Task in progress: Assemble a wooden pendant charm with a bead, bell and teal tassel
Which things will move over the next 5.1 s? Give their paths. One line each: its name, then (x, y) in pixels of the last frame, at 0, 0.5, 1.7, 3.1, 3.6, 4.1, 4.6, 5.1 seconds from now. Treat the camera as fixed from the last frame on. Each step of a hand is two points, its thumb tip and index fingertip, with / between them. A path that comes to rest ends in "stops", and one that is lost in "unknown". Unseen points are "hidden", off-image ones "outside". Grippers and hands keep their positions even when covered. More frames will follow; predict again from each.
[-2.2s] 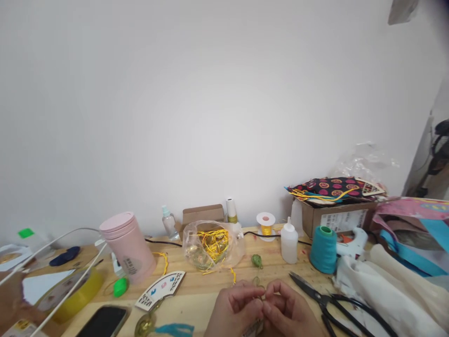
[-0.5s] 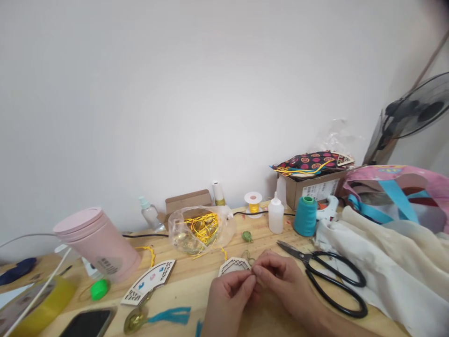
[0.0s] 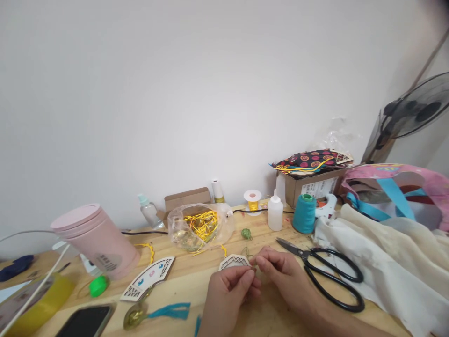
white glue bottle with yellow label: (275, 213) (275, 213) (275, 213) (266, 242) (282, 230) (268, 250) (280, 251) (272, 251)
thin olive-green cord: (253, 265) (251, 268) (250, 270) (241, 266) stops
left hand: (256, 270)/(260, 277) (257, 273)/(263, 281) (256, 269)/(258, 281) (243, 262)/(247, 266) (241, 261)/(245, 267) (244, 263)/(246, 268) stops
right hand: (256, 257)/(254, 274) (253, 265)/(249, 277) (263, 250)/(266, 266) (282, 236)/(262, 232) (280, 237)/(277, 203) (273, 259)/(253, 240) (295, 247)/(263, 236) (282, 242)/(258, 235)

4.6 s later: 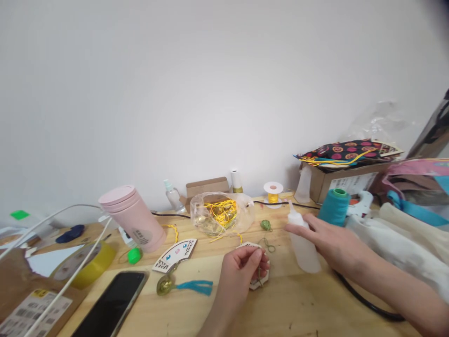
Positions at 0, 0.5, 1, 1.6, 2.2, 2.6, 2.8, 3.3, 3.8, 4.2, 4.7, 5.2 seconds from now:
white glue bottle with yellow label: (304, 243) (296, 242) (287, 235) (283, 245) (292, 237) (310, 216) (294, 216) (297, 223) (295, 221) (295, 220) (295, 220) (294, 224)
thin olive-green cord: (263, 255) (265, 254) (265, 253) (271, 264) (266, 253) (268, 253) (267, 253) (265, 256) stops
left hand: (267, 250)/(269, 255) (268, 251)/(269, 255) (269, 252)/(270, 255) (273, 263)/(275, 274) (266, 252)/(271, 255) (269, 253)/(271, 257) (268, 253)/(271, 259) (270, 255)/(273, 261) (272, 258)/(274, 263) stops
right hand: (322, 241)/(285, 227) (307, 234)/(281, 225) (298, 234)/(292, 216) (295, 241)/(285, 219) (299, 232)/(290, 216) (298, 221)/(292, 211) (281, 228)/(278, 214) (281, 235)/(278, 219) (280, 230)/(277, 217) (280, 228)/(278, 216) (280, 229)/(277, 217) (276, 235)/(276, 220)

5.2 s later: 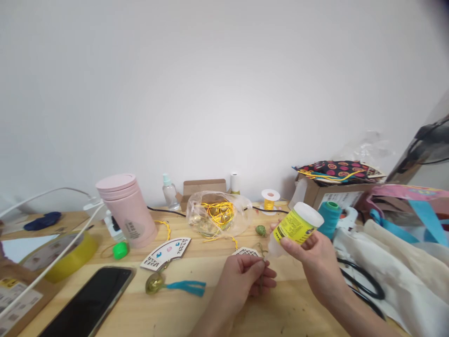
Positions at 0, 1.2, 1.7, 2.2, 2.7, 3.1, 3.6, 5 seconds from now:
white glue bottle with yellow label: (295, 228) (300, 233) (303, 232) (298, 234) (300, 235) (302, 235) (302, 234) (304, 232)
right hand: (279, 237)/(278, 224) (276, 248)/(278, 232) (278, 245)/(278, 231) (275, 249)/(277, 233) (277, 250)/(278, 234) stops

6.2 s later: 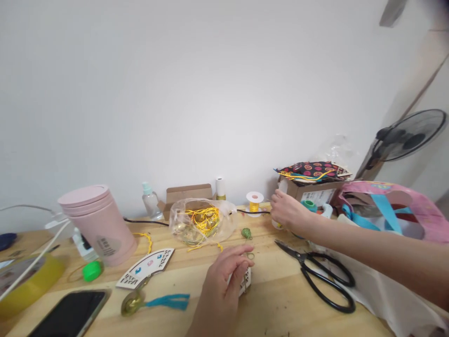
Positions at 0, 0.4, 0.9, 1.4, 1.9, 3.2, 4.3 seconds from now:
thin olive-green cord: (249, 261) (249, 257) (249, 266) (249, 272) (251, 272) (249, 276) (244, 273)
left hand: (247, 260)/(257, 266) (255, 271)/(250, 278) (247, 258)/(256, 268) (237, 250)/(240, 262) (251, 266)/(252, 273) (157, 265)/(154, 254) (196, 222)/(202, 216)
right hand: (278, 213)/(280, 218) (274, 214)/(273, 218) (252, 293)/(236, 284) (249, 277)/(248, 296) (250, 274)/(244, 289) (250, 272)/(248, 288) (246, 273)/(241, 284)

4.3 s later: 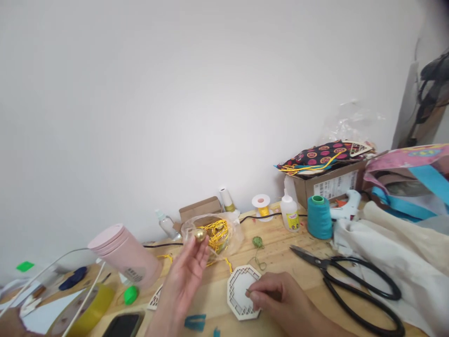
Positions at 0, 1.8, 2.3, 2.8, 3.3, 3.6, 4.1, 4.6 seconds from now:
small cream wooden bead: hidden hidden hidden hidden (216, 232) (213, 237) (212, 249) (213, 247)
left hand: (199, 243)/(203, 237) (221, 227)/(226, 230) (226, 228)/(225, 228) (224, 227)/(222, 228) (220, 230)/(219, 235) (217, 240)/(218, 237) (216, 248)/(213, 243) (215, 247)/(214, 244)

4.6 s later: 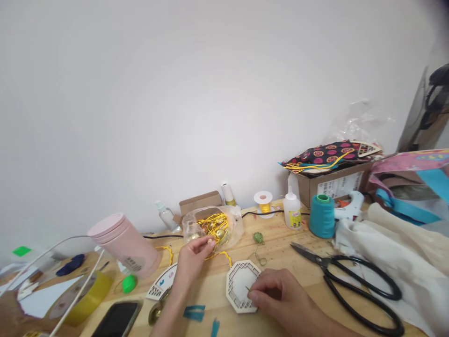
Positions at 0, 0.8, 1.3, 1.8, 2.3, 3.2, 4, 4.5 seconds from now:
thin olive-green cord: (249, 290) (250, 292) (250, 292) (250, 291) (250, 290) (253, 292) (253, 292) (249, 303)
small cream wooden bead: (213, 241) (242, 285) (246, 290) (248, 291) (249, 292) (250, 293) (254, 296) hidden
left hand: (215, 240)/(214, 237) (249, 290)/(252, 282) (252, 296)/(255, 287) (253, 297)/(260, 292) (249, 297)/(258, 284) (254, 297)/(261, 293) (250, 294)/(255, 298) (245, 291)/(247, 296)
right hand: (251, 292)/(249, 301) (253, 292)/(250, 303) (252, 295)/(249, 307) (250, 291)/(248, 306) (249, 290)/(244, 305) (252, 291)/(245, 270) (252, 294)/(246, 271) (249, 283)/(238, 281)

